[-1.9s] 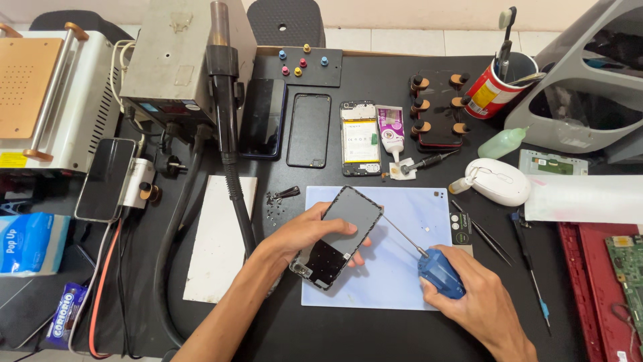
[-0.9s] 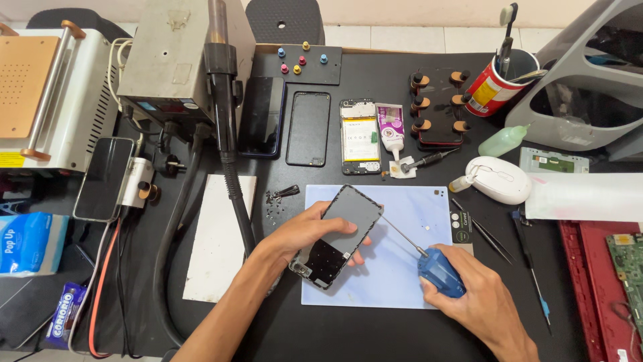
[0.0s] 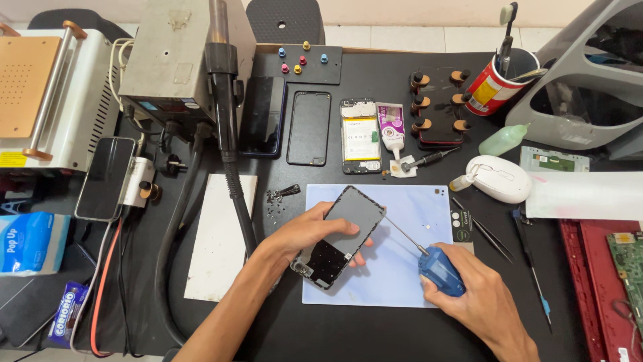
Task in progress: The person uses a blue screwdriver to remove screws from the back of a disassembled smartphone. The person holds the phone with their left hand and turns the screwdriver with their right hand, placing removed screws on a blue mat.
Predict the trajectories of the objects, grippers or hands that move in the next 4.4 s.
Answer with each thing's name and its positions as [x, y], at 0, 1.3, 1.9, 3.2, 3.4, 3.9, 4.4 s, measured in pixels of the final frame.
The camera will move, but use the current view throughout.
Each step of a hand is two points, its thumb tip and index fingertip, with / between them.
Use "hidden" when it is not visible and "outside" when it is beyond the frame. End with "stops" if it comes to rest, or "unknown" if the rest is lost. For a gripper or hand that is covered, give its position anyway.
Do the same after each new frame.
left hand: [354, 228]/[365, 221] [353, 227]/[365, 218] [353, 226]/[352, 214] [353, 227]/[357, 219] [353, 227]/[357, 218] [352, 228]/[356, 217] [353, 227]/[348, 215]

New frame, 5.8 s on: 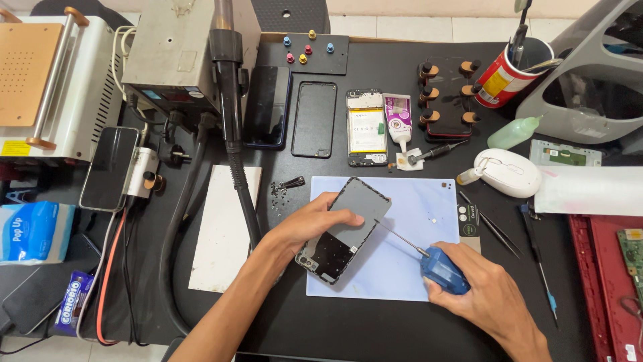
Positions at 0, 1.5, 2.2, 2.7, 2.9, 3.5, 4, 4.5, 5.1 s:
smartphone screen panel with grey backing: [344, 230] [345, 229] [345, 229] [346, 229] [346, 229] [345, 226] [332, 201] [316, 198] [321, 199]
blue electric screwdriver: [443, 270] [442, 270] [443, 271] [442, 271] [442, 271] [442, 269] [417, 235] [409, 242] [406, 246]
left hand: [359, 220]/[359, 208] [362, 218]/[364, 206] [361, 217]/[361, 206] [362, 217]/[361, 206] [362, 218]/[366, 208] [360, 215]/[365, 206] [343, 196]/[347, 180] [329, 192]/[335, 182] [331, 195]/[336, 183]
right hand: [429, 283]/[436, 247] [428, 282]/[435, 247] [429, 281]/[436, 249] [429, 284]/[434, 249] [426, 282]/[433, 247] [427, 280]/[435, 246] [399, 246]/[411, 213] [393, 251]/[405, 219] [392, 256]/[402, 224]

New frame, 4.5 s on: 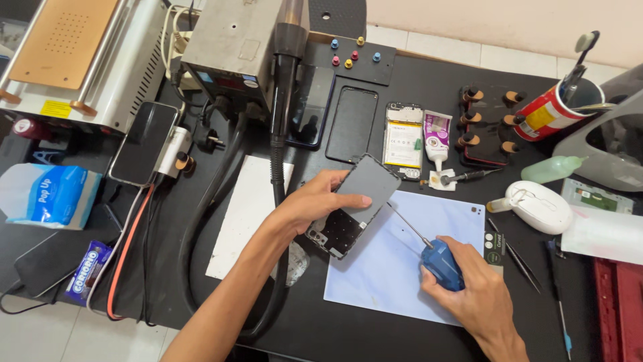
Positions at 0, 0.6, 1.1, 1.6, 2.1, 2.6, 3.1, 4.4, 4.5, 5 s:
smartphone screen panel with grey backing: [354, 206] [358, 208] [359, 207] [360, 208] [360, 208] [359, 206] [358, 207] [397, 277] [396, 283] [417, 316]
blue electric screwdriver: [441, 264] [437, 267] [438, 269] [437, 272] [437, 272] [436, 273] [436, 272] [451, 291] [451, 292] [461, 303]
left hand: [369, 203]/[373, 193] [371, 206]/[374, 194] [372, 206]/[375, 193] [373, 206]/[376, 193] [373, 206]/[374, 194] [373, 204]/[376, 191] [372, 204]/[375, 190] [419, 224]/[422, 218] [419, 223]/[421, 219] [409, 252]/[404, 245]
right hand: [424, 271]/[439, 241] [422, 276]/[436, 245] [423, 280]/[436, 248] [418, 282]/[432, 248] [419, 281]/[432, 246] [420, 282]/[433, 247] [418, 280]/[432, 247] [451, 284]/[420, 264] [450, 284]/[420, 264] [451, 314]/[429, 279]

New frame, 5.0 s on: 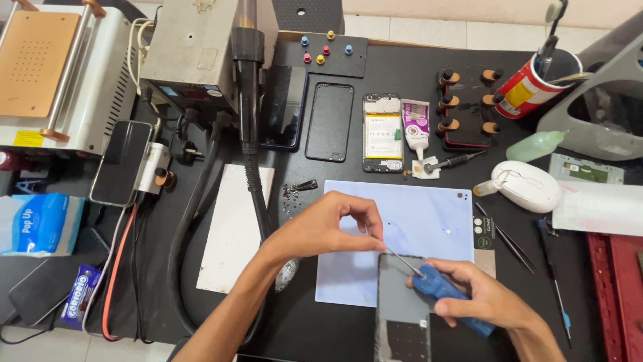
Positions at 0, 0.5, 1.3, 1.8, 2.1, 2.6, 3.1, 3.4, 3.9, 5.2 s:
smartphone screen panel with grey backing: [404, 312] [442, 314] [451, 318] [453, 316] [457, 322] [464, 325] [483, 329] [492, 327] [509, 324] [472, 331]
blue electric screwdriver: [447, 295] [470, 291] [476, 293] [481, 289] [483, 293] [488, 295] [507, 301] [517, 303] [549, 302] [500, 298]
left hand: [381, 250]/[377, 243] [396, 263]/[388, 253] [397, 266]/[387, 252] [407, 249]/[404, 243] [411, 255]/[405, 248] [412, 267]/[400, 254] [419, 283]/[406, 271] [424, 290]/[410, 277] [409, 249]/[401, 239] [420, 254]/[418, 252]
right hand: [437, 307]/[414, 273] [466, 310]/[438, 271] [474, 311]/[445, 273] [472, 296]/[449, 260] [472, 302]/[444, 276] [479, 308]/[451, 270] [500, 329]/[469, 282] [508, 333]/[479, 283] [542, 328]/[526, 274] [491, 309]/[463, 280]

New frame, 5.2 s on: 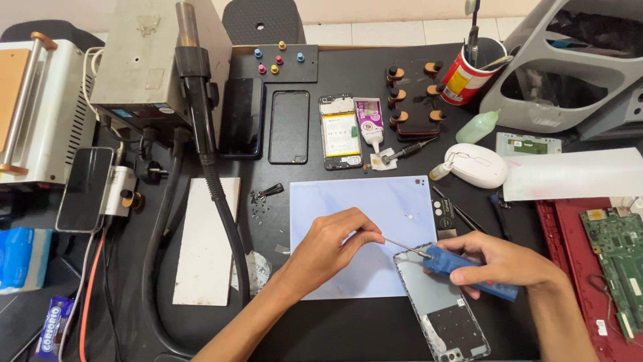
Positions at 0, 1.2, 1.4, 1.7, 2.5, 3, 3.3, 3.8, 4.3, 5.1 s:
smartphone screen panel with grey backing: [441, 305] [477, 310] [478, 308] [468, 307] [460, 303] [491, 316] [493, 318] [466, 292] [463, 284] [478, 298]
blue electric screwdriver: [462, 269] [495, 282] [496, 281] [490, 279] [485, 277] [512, 293] [515, 297] [495, 276] [492, 274] [508, 286]
left hand: [378, 237]/[377, 235] [398, 277]/[385, 266] [396, 276]/[384, 264] [389, 282]/[380, 251] [389, 262]/[378, 256] [405, 291]/[393, 281] [403, 300]/[393, 288] [388, 287]/[385, 252] [389, 252]/[384, 250] [399, 281]/[391, 281]
right hand: [454, 281]/[430, 259] [491, 309]/[464, 277] [491, 310]/[463, 272] [480, 299]/[458, 262] [470, 306]/[453, 266] [505, 328]/[478, 280] [520, 329]/[487, 280] [477, 308]/[463, 268] [470, 303]/[459, 261] [499, 321]/[476, 278]

